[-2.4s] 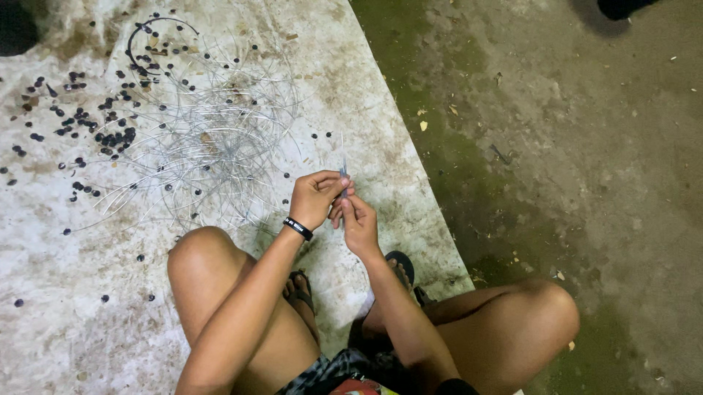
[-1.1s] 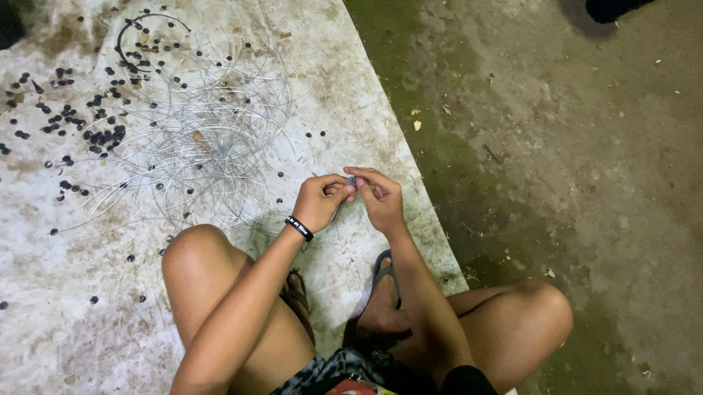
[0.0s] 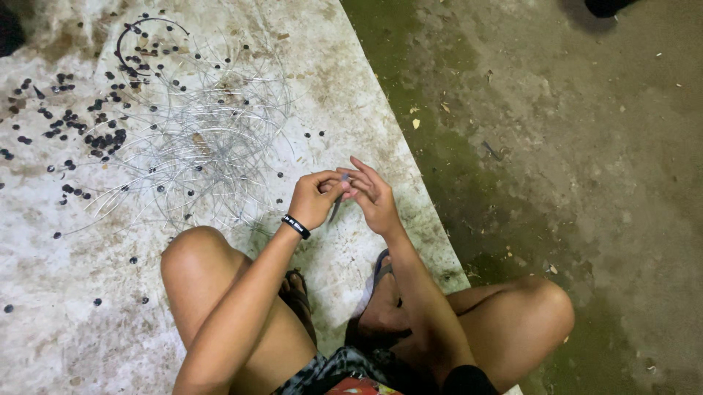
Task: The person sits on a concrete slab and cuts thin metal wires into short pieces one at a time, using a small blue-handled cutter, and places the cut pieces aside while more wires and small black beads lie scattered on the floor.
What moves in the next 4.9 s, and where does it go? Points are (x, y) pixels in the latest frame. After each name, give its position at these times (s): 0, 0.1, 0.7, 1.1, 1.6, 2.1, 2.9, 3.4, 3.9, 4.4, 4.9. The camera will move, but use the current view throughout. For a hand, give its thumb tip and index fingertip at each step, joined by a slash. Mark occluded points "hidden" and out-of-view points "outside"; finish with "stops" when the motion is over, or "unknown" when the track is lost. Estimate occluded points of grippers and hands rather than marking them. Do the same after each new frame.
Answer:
straightened silver wire bundle: (338, 201) (335, 195) (336, 192) (333, 194) (354, 195) (348, 193) (334, 199) (329, 194) (328, 195) (322, 202) (303, 202)
left hand: (345, 184)/(347, 181) (340, 177)/(341, 176) (337, 173)/(343, 170) (336, 174)/(345, 179) (354, 195)/(361, 200) (351, 192)/(359, 196) (336, 173)/(345, 178) (324, 166)/(333, 169) (327, 166)/(338, 173) (310, 151)/(318, 169) (250, 130)/(262, 145)
right hand: (354, 192)/(349, 170) (339, 199)/(332, 188) (338, 200)/(329, 208) (346, 204)/(339, 192) (370, 199)/(356, 188) (367, 198)/(351, 186) (347, 206)/(341, 189) (331, 207)/(323, 212) (330, 209)/(322, 215) (325, 212)/(321, 221) (334, 221)/(335, 220)

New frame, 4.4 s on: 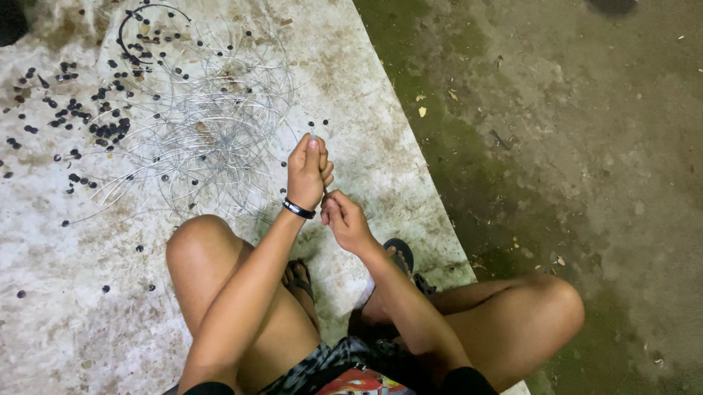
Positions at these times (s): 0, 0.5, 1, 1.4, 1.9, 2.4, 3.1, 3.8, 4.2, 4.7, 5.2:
straightened silver wire bundle: (325, 191) (308, 191) (298, 192) (282, 203) (285, 209) (292, 205) (292, 204) (326, 200) (308, 201) (309, 203) (313, 210)
left hand: (313, 139)/(321, 156) (252, 117)/(264, 132) (226, 111)/(244, 123) (211, 113)/(229, 124) (216, 114)/(233, 124) (215, 118)/(233, 130) (217, 113)/(233, 124) (311, 140)/(321, 156) (269, 136)/(282, 148) (269, 136)/(281, 148) (262, 136)/(274, 146)
right hand: (329, 201)/(325, 210) (338, 210)/(339, 209) (340, 215)/(341, 216) (313, 238)/(316, 241) (327, 243)/(329, 241) (331, 237)/(333, 238) (342, 240)/(343, 240) (327, 209)/(321, 191) (314, 209)/(318, 212) (318, 215)/(319, 228) (324, 238)/(324, 243)

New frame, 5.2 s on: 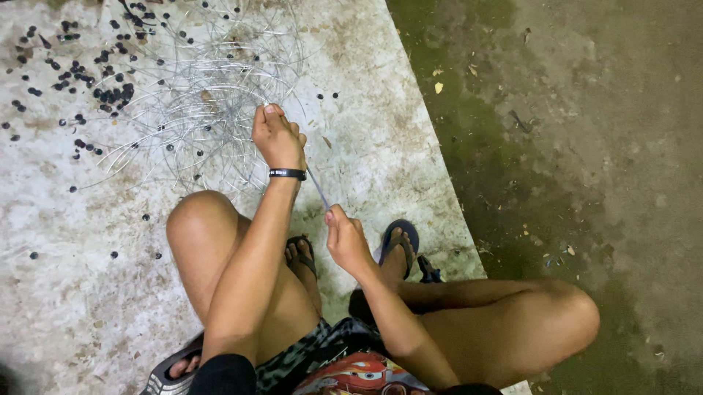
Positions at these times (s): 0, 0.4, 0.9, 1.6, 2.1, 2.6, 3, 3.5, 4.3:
straightened silver wire bundle: (316, 185) (322, 182) (375, 181) (361, 184) (358, 180) (343, 152) stops
curved silver wire bundle: hidden hidden hidden hidden (205, 106) (184, 78) (219, 94) (237, 93) (238, 96)
left hand: (267, 104)/(280, 116) (305, 111)/(313, 117) (260, 135)/(251, 123) (257, 134)/(224, 113) (206, 105)/(199, 95) (186, 72)/(175, 57) (222, 96)/(215, 80) (244, 97)/(231, 87) (239, 99)/(234, 92)
right hand: (329, 215)/(329, 220) (335, 217)/(336, 221) (379, 201)/(379, 200) (364, 206)/(370, 205) (353, 198)/(369, 188) (270, 111)/(271, 107) (201, 68)/(203, 74) (228, 73)/(226, 73) (289, 76)/(288, 70)

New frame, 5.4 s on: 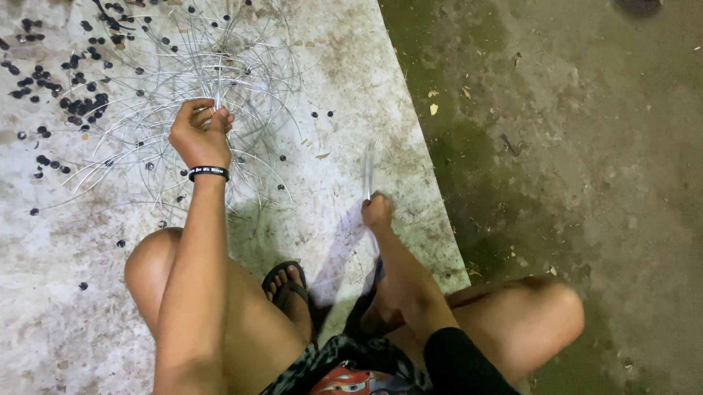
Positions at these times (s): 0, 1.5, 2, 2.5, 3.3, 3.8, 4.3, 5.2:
straightened silver wire bundle: (368, 192) (407, 192) stops
curved silver wire bundle: (218, 108) (240, 127) (246, 128) (291, 128) (308, 147) (304, 167) (294, 166) (393, 154)
left hand: (222, 112)/(214, 104) (237, 107)/(227, 101) (246, 107)/(225, 99) (215, 89)/(205, 95) (282, 132)/(301, 167) (257, 116)/(285, 115) (228, 100)/(245, 89) (182, 78)/(194, 75)
right hand: (365, 195)/(369, 198) (244, 162)/(243, 141) (251, 136)/(251, 145) (293, 137)/(293, 148) (309, 155)/(306, 165) (305, 179)/(305, 187) (311, 198)/(311, 206) (401, 207)/(394, 211)

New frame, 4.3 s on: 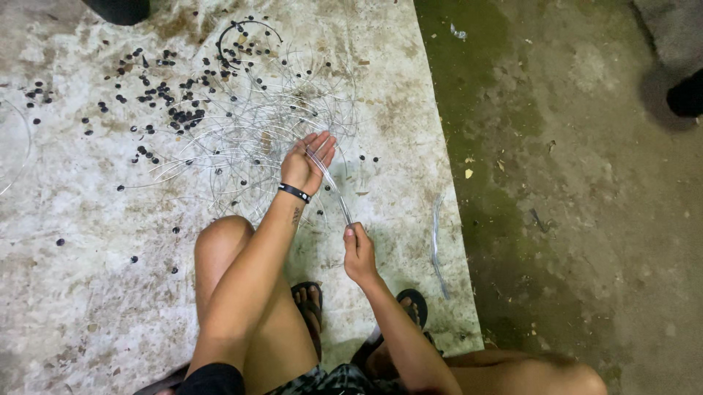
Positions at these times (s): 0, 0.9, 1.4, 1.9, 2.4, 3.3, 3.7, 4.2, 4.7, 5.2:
curved silver wire bundle: (341, 200) (431, 205) (386, 205) (389, 209) (386, 206) (415, 211) (410, 211) (408, 210) (390, 219) (385, 223)
left hand: (301, 136)/(317, 130) (272, 113)/(281, 113) (385, 171)/(396, 182) (398, 194)/(396, 196) (384, 185)/(387, 201) (398, 221)/(399, 228) (394, 232)/(397, 238) (383, 232)/(382, 238) (385, 214)/(393, 211) (383, 214)/(388, 205)
right hand: (349, 231)/(347, 238) (431, 255)/(423, 257) (385, 234)/(379, 241) (382, 236)/(375, 244) (381, 236)/(372, 243) (408, 203)/(406, 200) (403, 209)/(396, 213) (404, 213)/(393, 221) (387, 221)/(377, 223) (381, 225)/(374, 235)

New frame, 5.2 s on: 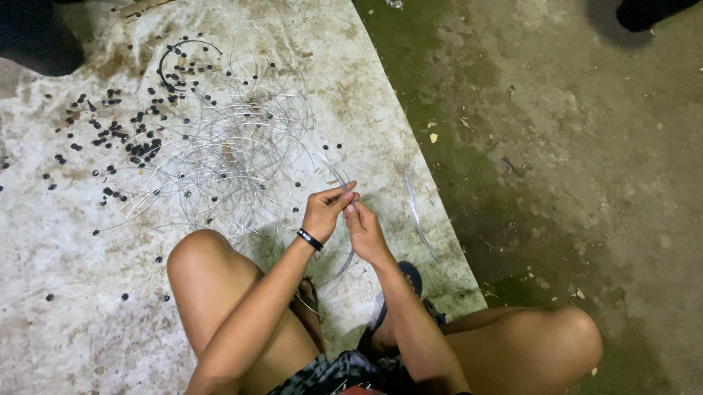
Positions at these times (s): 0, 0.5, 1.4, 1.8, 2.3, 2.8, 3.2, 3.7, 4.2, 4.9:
curved silver wire bundle: (354, 204) (344, 198) (345, 200) (344, 202) (344, 200) (370, 212) (366, 211) (372, 204) (381, 212) (373, 206)
left hand: (350, 196)/(353, 186) (341, 186)/(346, 184) (343, 191)/(349, 191) (341, 188)/(346, 187) (345, 190)/(348, 186) (369, 218)/(374, 216) (367, 219)/(372, 217) (368, 220)/(374, 219) (375, 228)/(380, 228) (371, 217)/(376, 215)
right hand: (349, 206)/(346, 218) (361, 203)/(355, 203) (351, 213)/(348, 200) (347, 216)/(340, 208) (345, 218)/(340, 210) (372, 201)/(373, 186) (375, 205)/(369, 196) (387, 181)/(385, 162) (399, 169)/(399, 148) (386, 183)/(384, 166)

